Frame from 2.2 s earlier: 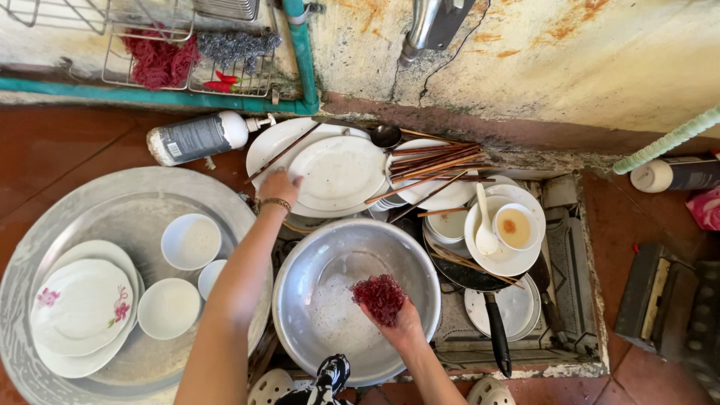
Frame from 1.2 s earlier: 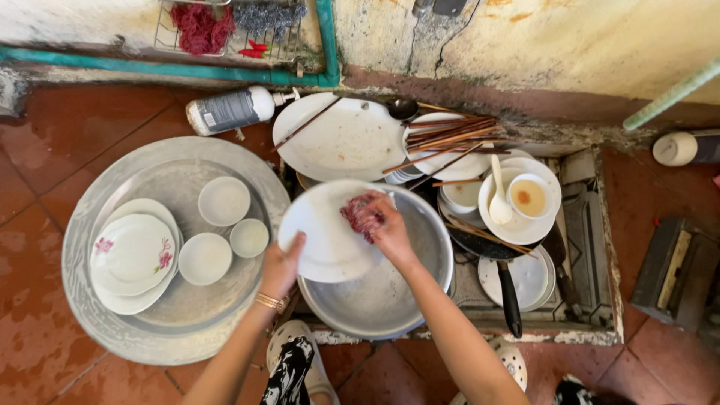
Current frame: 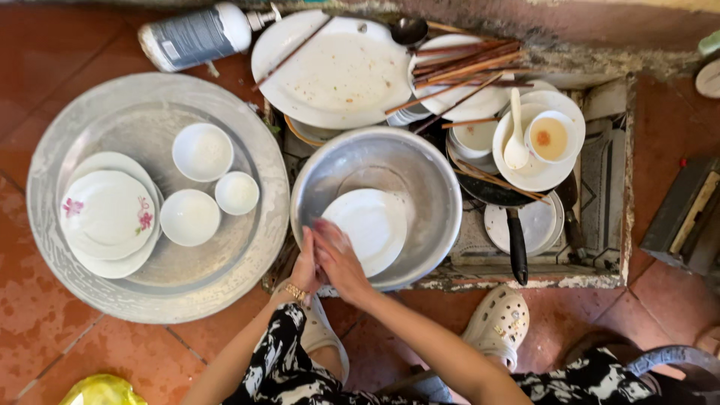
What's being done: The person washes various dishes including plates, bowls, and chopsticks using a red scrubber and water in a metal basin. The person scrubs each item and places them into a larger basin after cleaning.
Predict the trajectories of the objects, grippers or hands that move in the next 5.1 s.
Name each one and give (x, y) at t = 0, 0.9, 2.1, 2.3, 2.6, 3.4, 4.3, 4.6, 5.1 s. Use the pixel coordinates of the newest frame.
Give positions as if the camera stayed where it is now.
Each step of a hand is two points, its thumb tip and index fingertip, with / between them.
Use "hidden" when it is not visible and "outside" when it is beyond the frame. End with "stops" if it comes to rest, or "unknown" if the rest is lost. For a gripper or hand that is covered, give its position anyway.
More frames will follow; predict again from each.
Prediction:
red mesh scrubber: (326, 239) (339, 239) (364, 205) (375, 241) (383, 249) (423, 184) (383, 209) (331, 205) (340, 206)
left hand: (303, 230)/(330, 229) (319, 227)/(340, 225) (334, 231)/(338, 227) (343, 228)/(344, 229) (345, 220)/(352, 226) (343, 236)/(347, 214) (343, 229)/(336, 221) (317, 213)/(323, 222) (317, 216)/(318, 215)
right hand: (325, 250)/(320, 227) (341, 251)/(337, 228) (365, 210)/(366, 187) (367, 246)/(370, 226) (388, 262)/(379, 239) (416, 201)/(409, 176) (380, 214)/(382, 201) (335, 224)/(338, 198) (331, 220)/(328, 206)

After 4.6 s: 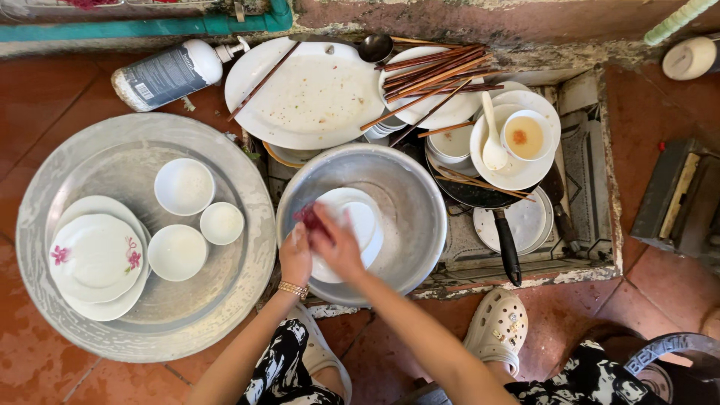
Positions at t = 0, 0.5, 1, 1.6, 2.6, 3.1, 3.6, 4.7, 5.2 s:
red mesh scrubber: (312, 218) (321, 218) (314, 228) (312, 216) (338, 239) (372, 240) (406, 225) (336, 202) (345, 218)
small white oval plate: (343, 234) (341, 233) (344, 239) (343, 230) (333, 234) (335, 232) (354, 210) (141, 232) (84, 257)
left hand: (301, 227)/(308, 235) (302, 229)/(304, 228) (297, 229)/(305, 229) (298, 226)/(305, 227) (286, 223)/(294, 230) (288, 213)/(300, 219) (339, 234)/(320, 214) (113, 285)/(113, 274) (52, 295)/(56, 292)
right hand: (318, 236)/(318, 210) (313, 233)/(309, 219) (310, 243)/(307, 222) (310, 241)/(306, 218) (333, 251)/(335, 228) (372, 249)/(364, 229) (382, 222)/(383, 217) (341, 188)/(335, 188) (351, 205)/(348, 202)

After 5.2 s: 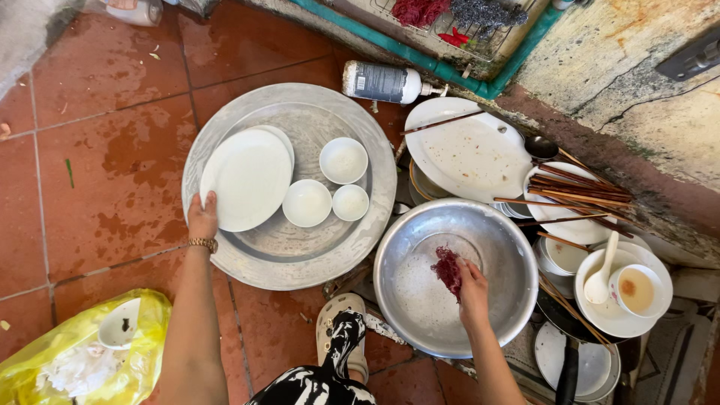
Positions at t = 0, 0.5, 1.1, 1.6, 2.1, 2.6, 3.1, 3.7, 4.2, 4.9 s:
red mesh scrubber: (448, 270) (450, 289) (452, 304) (455, 310) (464, 308) (461, 304) (479, 291) (426, 313) (460, 295) (474, 308)
single dark brown chopstick: (442, 121) (442, 121) (472, 143) (561, 207) (586, 178) (600, 180) stops
bundle of brown wooden chopsticks: (579, 189) (579, 189) (579, 189) (579, 189) (579, 189) (584, 206) (412, 264) (446, 271) (454, 268) (445, 268)
left hand: (211, 193)/(211, 192) (349, 158)/(350, 145) (431, 162)/(434, 154) (498, 197)/(509, 194) (540, 192)/(539, 183) (528, 200)/(531, 195) (377, 284)/(372, 269) (406, 303)/(415, 262) (446, 261)/(447, 235) (416, 285)/(410, 279)
right hand: (462, 263)/(457, 259) (463, 281)/(456, 279) (462, 293)/(451, 295) (465, 300)/(454, 299) (473, 300)/(463, 302) (474, 296)/(463, 295) (472, 293)/(482, 284) (428, 313)/(426, 304) (447, 310)/(460, 290) (495, 300)/(472, 290)

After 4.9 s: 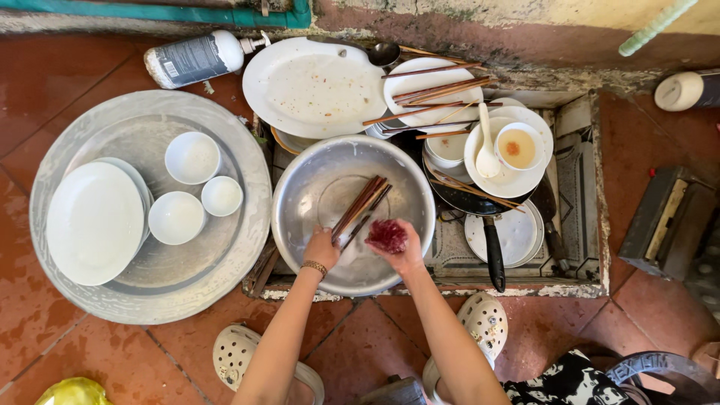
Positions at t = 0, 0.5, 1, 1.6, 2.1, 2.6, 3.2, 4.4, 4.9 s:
red mesh scrubber: (387, 236) (391, 200) (374, 185) (393, 170) (384, 176) (360, 196) (367, 151) (394, 151) (354, 186)
bundle of brown wooden chopsticks: (358, 211) (369, 234) (360, 233) (366, 230) (364, 223) (344, 227) (352, 217) (371, 212) (355, 200)
left hand: (337, 240)/(330, 237) (356, 273)/(364, 285) (350, 263)/(358, 283) (356, 272)/(361, 291) (366, 267)/(367, 278) (347, 258)/(348, 270) (359, 254)/(359, 273) (377, 262)/(374, 267) (353, 249)/(342, 243)
right hand: (398, 220)/(382, 221) (393, 181)/(395, 173) (377, 172)/(378, 164) (390, 154)/(388, 151) (376, 169)/(377, 161) (349, 197)/(354, 182) (356, 151)/(359, 132) (381, 150)/(386, 144) (341, 198)/(344, 176)

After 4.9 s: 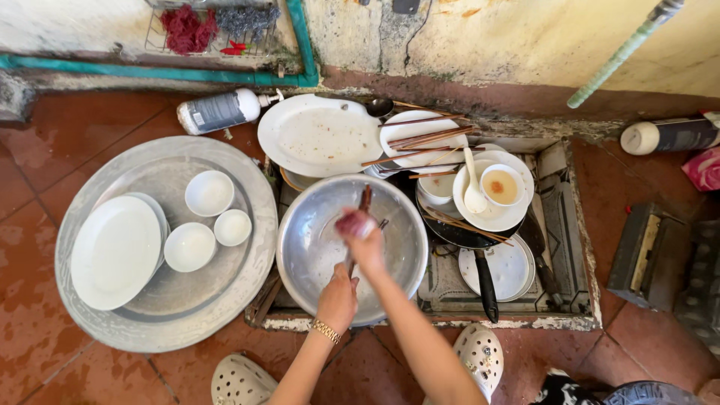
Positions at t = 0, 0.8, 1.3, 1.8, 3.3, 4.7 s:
red mesh scrubber: (354, 225) (391, 194) (370, 214) (362, 242) (408, 230) (407, 200)
bundle of brown wooden chopsticks: (356, 239) (361, 242) (355, 244) (353, 235) (349, 264) (354, 245)
left hand: (353, 283)/(343, 277) (358, 274)/(359, 287) (359, 272)/(359, 284) (359, 276)/(361, 277) (341, 291)/(332, 290) (357, 272)/(363, 280)
right hand: (343, 235)/(346, 216) (379, 192)/(384, 175) (362, 220)/(364, 201) (353, 250)/(349, 233) (414, 220)/(415, 212) (409, 199)/(407, 191)

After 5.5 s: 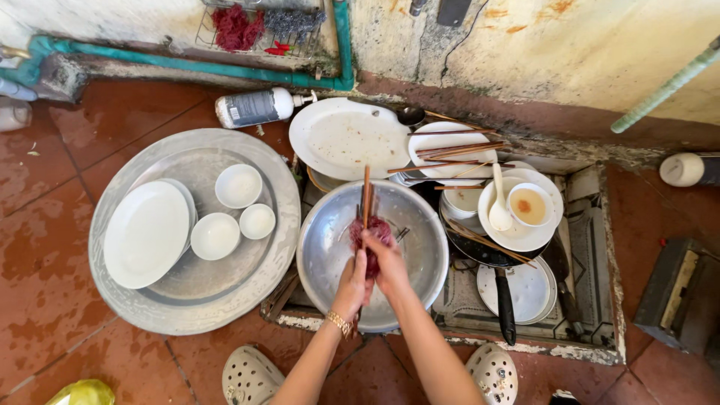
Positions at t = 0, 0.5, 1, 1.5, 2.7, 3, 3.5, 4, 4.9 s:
red mesh scrubber: (370, 240) (389, 243) (432, 201) (425, 204) (403, 261) (370, 254) (368, 250) (393, 243) (433, 227)
bundle of brown wooden chopsticks: (366, 236) (354, 236) (381, 253) (392, 251) (219, 263) stops
pair of dark chopsticks: (389, 247) (389, 247) (389, 247) (389, 247) (368, 245) (377, 233) (380, 229) (400, 236) (399, 237)
left hand: (359, 254)/(368, 270) (360, 260)/(361, 268) (378, 274)/(382, 273) (391, 284)/(391, 284) (362, 285)/(357, 268) (373, 281)/(377, 281) (367, 268)/(376, 268) (383, 275)/(392, 287) (362, 270)/(364, 277)
right hand: (367, 236)/(369, 228) (399, 239)/(391, 230) (436, 195)/(428, 188) (419, 196)/(429, 188) (404, 252)/(413, 246) (368, 257)/(372, 245) (367, 254)/(371, 238) (397, 236)/(396, 224) (429, 222)/(431, 214)

